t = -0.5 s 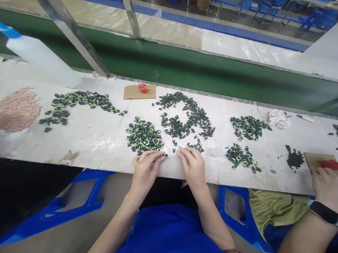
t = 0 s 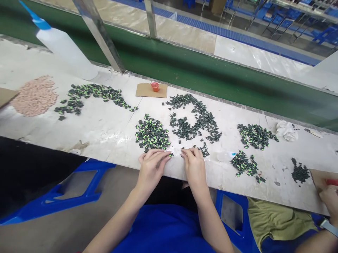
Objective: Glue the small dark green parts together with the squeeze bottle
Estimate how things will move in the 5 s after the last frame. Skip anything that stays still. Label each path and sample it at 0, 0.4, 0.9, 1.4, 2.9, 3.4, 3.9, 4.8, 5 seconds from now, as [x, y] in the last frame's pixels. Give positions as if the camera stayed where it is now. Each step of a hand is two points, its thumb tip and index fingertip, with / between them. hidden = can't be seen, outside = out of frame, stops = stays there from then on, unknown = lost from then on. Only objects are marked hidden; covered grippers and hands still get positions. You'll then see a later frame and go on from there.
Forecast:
small clear glue bottle with blue tip: [224, 156] [224, 156] [224, 156] [224, 156] [224, 156] [226, 162] [213, 167] [202, 164] [202, 163]
small black and lime part: [172, 155] [173, 155] [182, 160] [193, 166] hidden hidden hidden hidden hidden
tiny dark green piece: [183, 149] [181, 154] [184, 159] [194, 164] hidden hidden hidden hidden hidden
left hand: [167, 156]/[171, 154] [169, 157]/[173, 155] [178, 159]/[183, 158] [186, 162]/[195, 164] [158, 157]/[164, 158] [158, 158]/[169, 159] [179, 164]/[180, 163] stops
right hand: [184, 153]/[179, 151] [183, 155]/[179, 156] [186, 160]/[184, 160] [195, 167]/[194, 167] [224, 161]/[234, 155] [216, 164]/[222, 159] [209, 168]/[209, 164] [199, 162]/[198, 164] [200, 161]/[198, 164]

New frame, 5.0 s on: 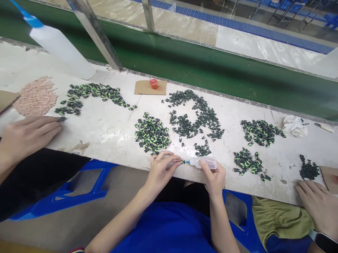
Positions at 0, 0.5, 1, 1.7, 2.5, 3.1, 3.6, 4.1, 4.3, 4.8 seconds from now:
small clear glue bottle with blue tip: [203, 162] [204, 163] [206, 164] [217, 165] [225, 153] stops
small black and lime part: [183, 162] [184, 162] [183, 162] [183, 162] [185, 162] [184, 161] [188, 162] [187, 167] [188, 170] [194, 170]
tiny dark green piece: hidden hidden hidden hidden hidden [196, 158] [193, 163] [189, 166] [190, 169] [195, 169]
left hand: [178, 161]/[180, 161] [178, 161]/[181, 162] [178, 161]/[180, 162] [178, 162]/[181, 161] [182, 161]/[185, 162] [180, 162]/[184, 161] [183, 162]/[187, 161] [184, 164]/[189, 166] [185, 166]/[191, 169] [191, 167]/[197, 169]
right hand: [201, 160]/[200, 162] [202, 160]/[201, 164] [204, 160]/[203, 166] [214, 163]/[214, 163] [215, 167]/[210, 165] [198, 159]/[193, 158] [195, 165]/[189, 160] [192, 169]/[188, 166] [192, 172]/[191, 168] [197, 172]/[198, 164]

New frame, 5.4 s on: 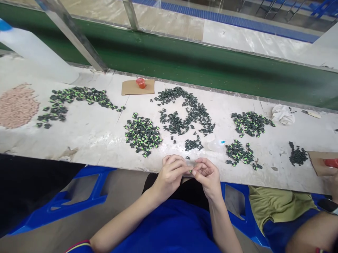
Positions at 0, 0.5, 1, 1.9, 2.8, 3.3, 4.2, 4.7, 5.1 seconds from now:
small clear glue bottle with blue tip: [214, 145] [214, 145] [214, 145] [213, 158] [195, 157] [195, 157] [195, 157] [211, 158] [219, 145]
small black and lime part: hidden hidden [147, 153] [175, 159] stops
left hand: [186, 166]/[194, 170] [186, 166]/[192, 162] [149, 153]/[149, 153] [169, 159]/[175, 158] [173, 157]/[174, 158] stops
right hand: [191, 170]/[195, 162] [197, 169]/[198, 164] [221, 152]/[227, 147] [214, 155]/[211, 155] [194, 154]/[193, 158] [194, 154]/[193, 158] [194, 154]/[194, 158] [211, 155]/[209, 155] [212, 147]/[229, 150]

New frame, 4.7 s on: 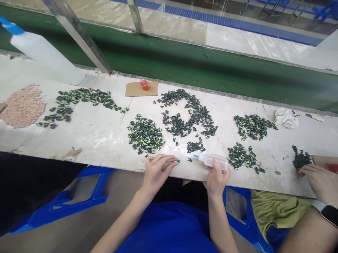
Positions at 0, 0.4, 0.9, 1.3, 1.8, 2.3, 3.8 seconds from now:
small clear glue bottle with blue tip: [213, 161] [221, 148] stops
small black and lime part: [177, 161] [178, 161] [177, 161] [177, 163] [186, 165] [186, 168] [190, 173]
tiny dark green piece: [190, 160] [190, 160] [191, 163] [192, 165] [191, 165] [189, 167] [191, 172]
left hand: [175, 160]/[176, 160] [175, 161]/[178, 161] [174, 162]/[176, 161] [174, 164]/[177, 163] [181, 165]/[185, 164] [181, 166]/[187, 166] [185, 168]/[192, 172]
right hand: [213, 158]/[211, 158] [214, 149]/[232, 153] [195, 165]/[185, 160] [192, 163]/[190, 165] [194, 166]/[192, 166] [191, 168]/[190, 170] [191, 174]/[194, 168]

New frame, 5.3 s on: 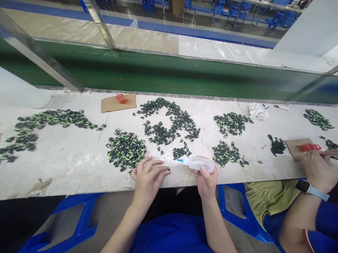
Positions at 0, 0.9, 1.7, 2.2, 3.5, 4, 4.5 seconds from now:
small clear glue bottle with blue tip: [200, 164] [187, 165] [186, 165] [188, 165] [202, 149] stops
tiny dark green piece: hidden hidden hidden hidden hidden [184, 160] [183, 169]
right hand: [199, 166]/[197, 160] [185, 163]/[187, 170] [185, 163]/[187, 169] [186, 162]/[190, 170] [197, 161]/[203, 157] [185, 163]/[180, 159] [182, 171]/[182, 169]

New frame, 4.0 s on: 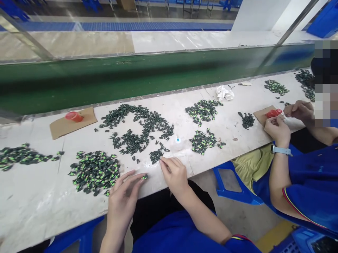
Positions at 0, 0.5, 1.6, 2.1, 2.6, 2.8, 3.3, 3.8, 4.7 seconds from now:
small clear glue bottle with blue tip: [177, 144] [177, 144] [177, 144] [177, 144] [177, 144] [177, 144] [177, 144] [182, 144] [168, 161]
small black and lime part: [145, 176] [152, 175] [148, 178] [151, 176] [152, 179] [157, 177] hidden hidden hidden
tiny dark green piece: [161, 160] [159, 168] [149, 175] [152, 174] [153, 177] [158, 175] hidden hidden hidden
left hand: [141, 180]/[144, 177] [146, 178]/[150, 174] [143, 177]/[150, 176] [144, 175]/[153, 174] [143, 176]/[153, 177] [148, 176]/[158, 176] [117, 170]/[120, 167] [114, 172]/[119, 174] [146, 172]/[146, 167]
right hand: [162, 161]/[157, 159] [158, 170]/[158, 169] [151, 178]/[150, 180] [153, 178]/[154, 169] [154, 180]/[156, 170] [157, 179]/[156, 172] [187, 145]/[194, 138] [174, 151]/[183, 145] [165, 160]/[170, 162]

